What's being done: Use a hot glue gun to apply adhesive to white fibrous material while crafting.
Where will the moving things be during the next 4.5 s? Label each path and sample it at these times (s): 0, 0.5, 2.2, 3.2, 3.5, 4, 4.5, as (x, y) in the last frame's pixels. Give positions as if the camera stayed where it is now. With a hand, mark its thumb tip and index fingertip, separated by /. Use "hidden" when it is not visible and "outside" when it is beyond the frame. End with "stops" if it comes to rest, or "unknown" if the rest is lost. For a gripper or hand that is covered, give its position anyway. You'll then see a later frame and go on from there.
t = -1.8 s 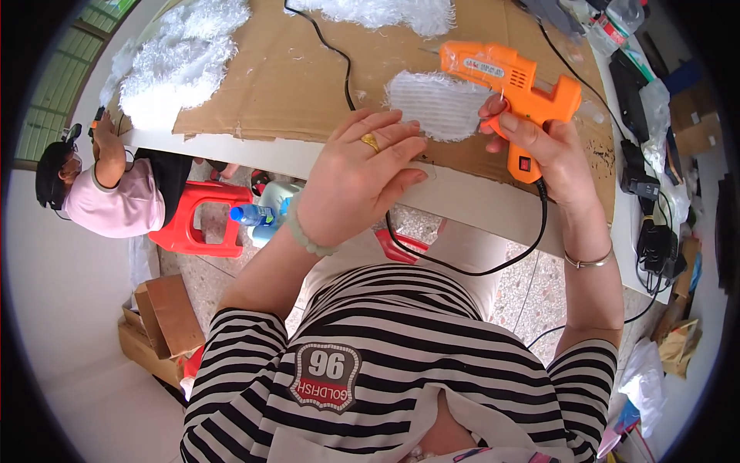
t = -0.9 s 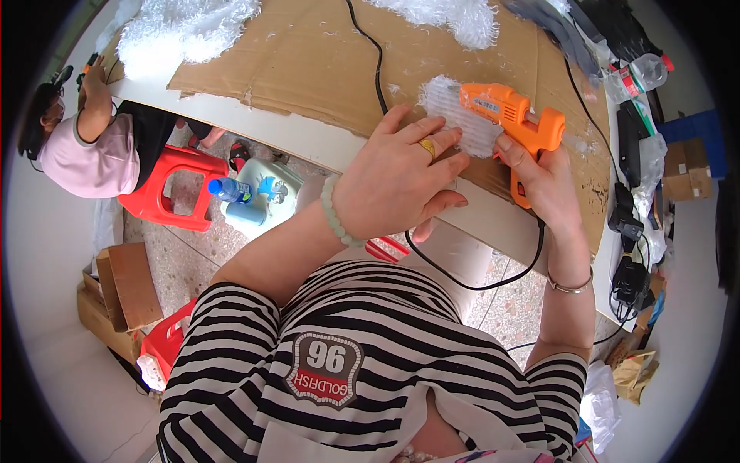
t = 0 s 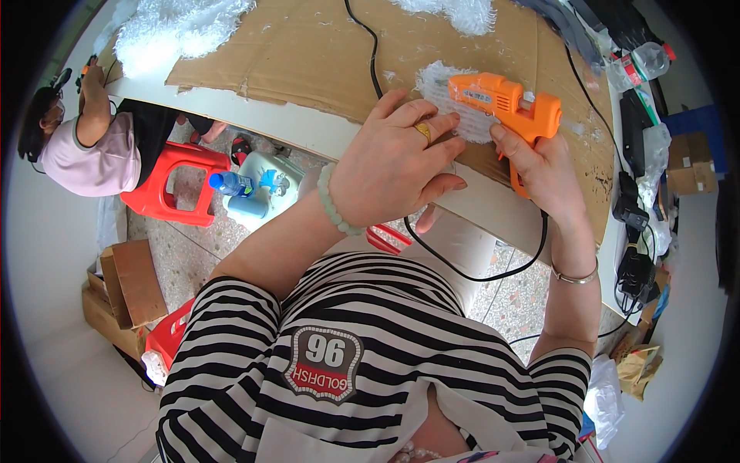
orange hot glue gun: (509, 105) (514, 103) (517, 113) (514, 113) (559, 93) (537, 77) (531, 74)
white fringed fabric piece: (454, 105) (456, 102) (454, 105) (454, 105) (471, 103) (463, 100) (449, 97)
left hand: (455, 183)/(457, 146) (449, 182)/(457, 145) (449, 175)/(457, 145) (450, 175)/(454, 146) (450, 176)/(456, 145) (454, 172)/(456, 142) (392, 69)/(412, 58)
right hand: (495, 130)/(497, 132) (498, 124)/(501, 128) (504, 140)/(504, 132) (503, 142)/(504, 131) (548, 104)/(532, 107) (532, 78)/(507, 72) (525, 76)/(500, 71)

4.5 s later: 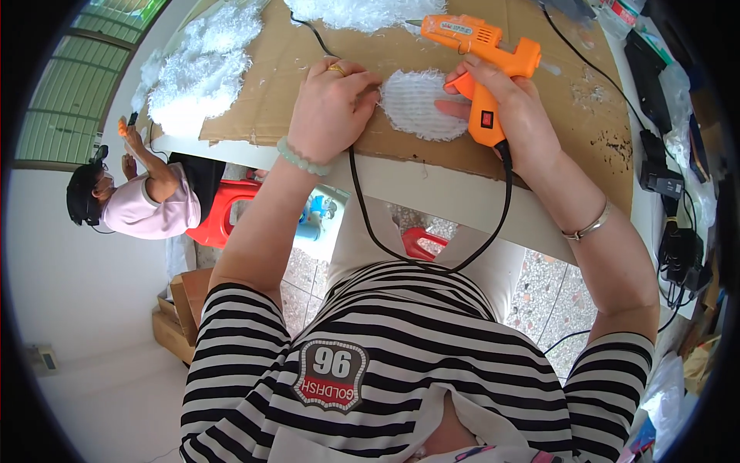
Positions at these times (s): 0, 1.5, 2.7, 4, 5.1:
orange hot glue gun: (486, 52) (521, 72) (482, 103) (503, 118) (516, 127)
white fringed fabric piece: (421, 103) (437, 105) (423, 113) (446, 96) (446, 100)
left hand: (364, 93)/(377, 78) (388, 124)/(390, 101) (389, 119)/(391, 116) (412, 102)/(414, 94) (400, 123)/(421, 114)
right hand: (474, 57)/(456, 61) (502, 50)/(482, 45) (463, 127)/(470, 126) (491, 147)/(495, 141) (505, 151)/(509, 150)

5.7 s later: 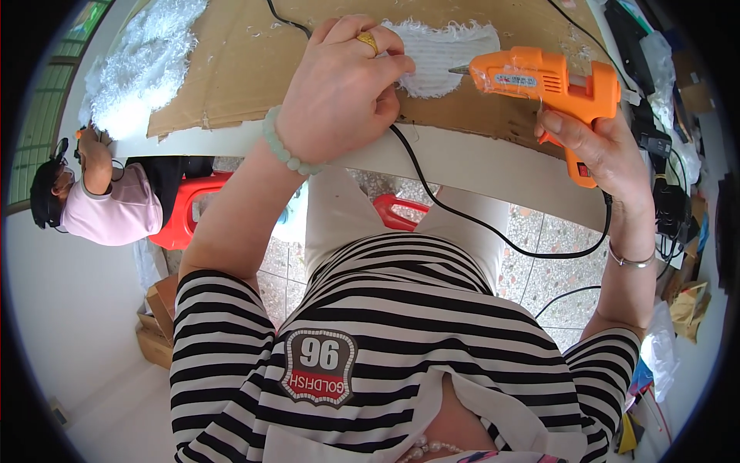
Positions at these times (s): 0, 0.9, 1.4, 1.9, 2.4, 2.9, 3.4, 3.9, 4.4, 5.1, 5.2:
orange hot glue gun: (555, 86) (538, 101) (547, 98) (548, 98) (549, 98) (522, 89) (578, 29) (516, 17) (509, 12) stops
white fringed fabric piece: (439, 57) (441, 55) (440, 54) (437, 55) (440, 54) (436, 52) (460, 48) (452, 48) (447, 47) stops
left hand: (374, 83)/(404, 67) (375, 84)/(405, 69) (374, 85)/(405, 69) (374, 85)/(405, 70) (380, 83)/(413, 68) (380, 81)/(410, 64) (424, 104)/(429, 84) (430, 75)/(431, 69) (415, 68)/(437, 59) (434, 55)/(435, 37) (432, 53)/(429, 38)
right hand: (547, 118)/(539, 100) (522, 135)/(519, 114) (529, 129)/(531, 117) unknown

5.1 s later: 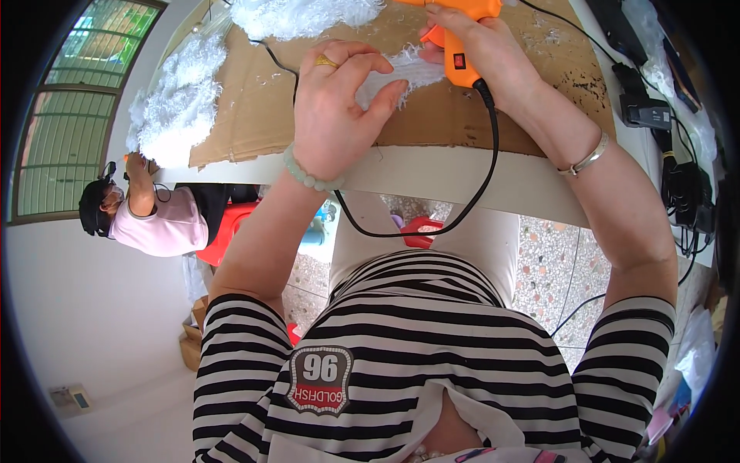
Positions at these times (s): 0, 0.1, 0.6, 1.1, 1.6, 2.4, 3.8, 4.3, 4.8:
orange hot glue gun: (461, 23) (460, 24) (464, 30) (466, 34) (465, 31) (457, 19) (457, 15) (454, 10) (455, 8)
white fringed fabric piece: (404, 73) (407, 71) (389, 79) (399, 72) (384, 61) (386, 57) stops
left hand: (391, 82)/(384, 66) (394, 79)/(384, 67) (360, 124)/(363, 107) (371, 95)/(371, 84) (286, 58)/(279, 43) (359, 110)/(393, 64) (310, 43)/(308, 10) (326, 42)/(343, 9) (338, 29)/outside
right hand: (433, 10)/(420, 9) (434, 11)/(422, 10) (438, 10)/(430, 15) (437, 10)/(431, 15) (434, 11)/(426, 15) (433, 16)/(427, 22) (435, 19)/(425, 19) (435, 14)/(425, 21) (438, 13)/(429, 24)

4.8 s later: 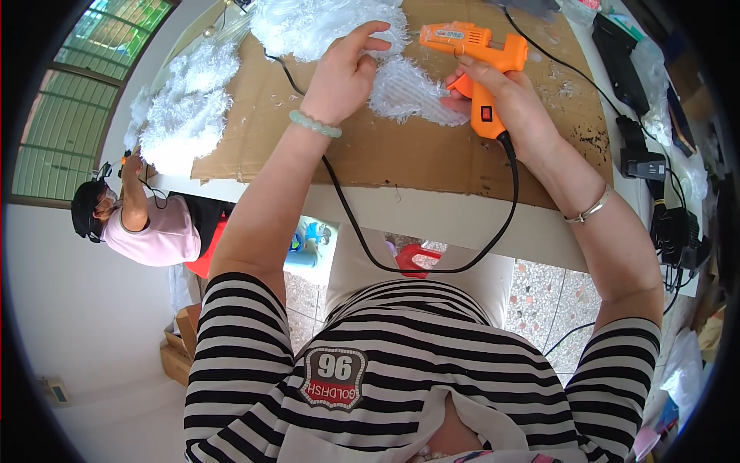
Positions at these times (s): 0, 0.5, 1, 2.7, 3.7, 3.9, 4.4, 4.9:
orange hot glue gun: (482, 56) (482, 55) (488, 55) (500, 93) (496, 98) (500, 102) (519, 110) (526, 111)
white fringed fabric piece: (412, 93) (412, 93) (419, 97) (422, 99) (423, 101) (423, 99) (430, 101) (432, 102)
left hand: (363, 59)/(383, 31) (363, 68)/(387, 37) (382, 76)/(411, 58) (399, 115)/(408, 88) (402, 111)/(414, 84) stops
right hand: (466, 59)/(454, 68) (466, 60)/(455, 68) (475, 60)/(459, 64) (504, 109)/(498, 102) (489, 124)/(491, 110) (496, 130)/(499, 114) (513, 138)/(517, 123) (518, 143)/(522, 125)

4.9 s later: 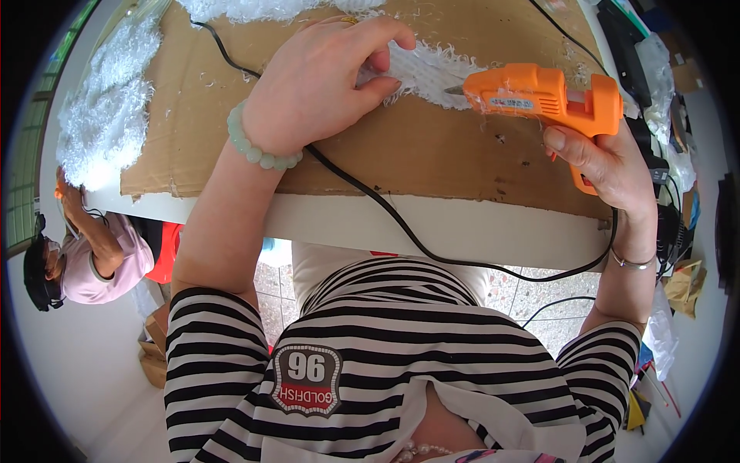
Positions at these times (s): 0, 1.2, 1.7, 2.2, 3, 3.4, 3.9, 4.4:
orange hot glue gun: (550, 101) (569, 109) (568, 100) (568, 97) (563, 107) (558, 107) (531, 95) (571, 65)
left hand: (384, 79)/(405, 46) (384, 53)/(400, 42) (379, 56)/(399, 45) (379, 56)/(399, 44) (373, 52)/(398, 42) (379, 53)/(399, 43) (378, 56)/(399, 43) (371, 50)/(394, 39)
right hand: (541, 141)/(538, 113) (563, 145)/(563, 116) (566, 133)/(562, 106) (562, 129)/(560, 106) (557, 138)/(556, 113) (552, 141)/(552, 118) (524, 132)/(517, 100) (557, 91)/(539, 83)

